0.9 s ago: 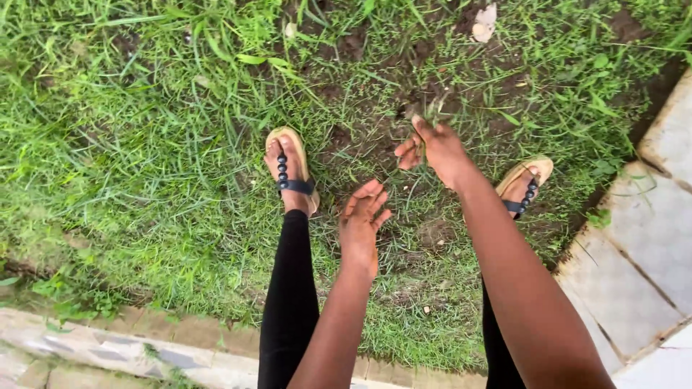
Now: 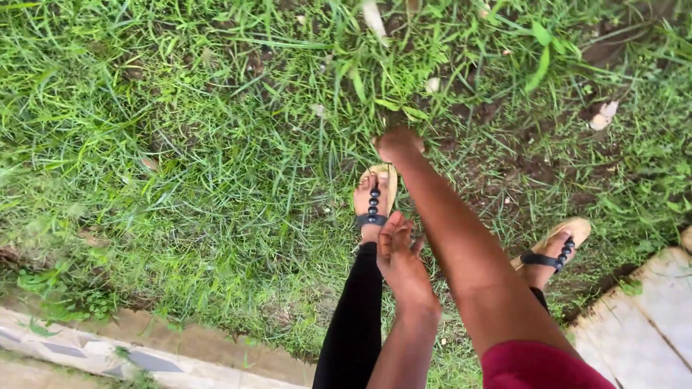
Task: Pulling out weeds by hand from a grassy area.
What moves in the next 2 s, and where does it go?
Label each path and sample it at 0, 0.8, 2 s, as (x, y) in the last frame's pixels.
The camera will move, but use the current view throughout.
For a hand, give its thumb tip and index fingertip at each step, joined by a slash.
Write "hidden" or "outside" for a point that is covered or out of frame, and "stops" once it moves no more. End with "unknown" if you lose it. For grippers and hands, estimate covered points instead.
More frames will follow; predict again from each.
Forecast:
bunch of green grass weeds: (397, 126) (514, 132) hidden
left hand: (403, 226)/(403, 216) (415, 232)/(413, 221) (349, 271)/(349, 263)
right hand: (378, 130)/(390, 131) (523, 109)/(508, 133) (395, 231)/(406, 238)

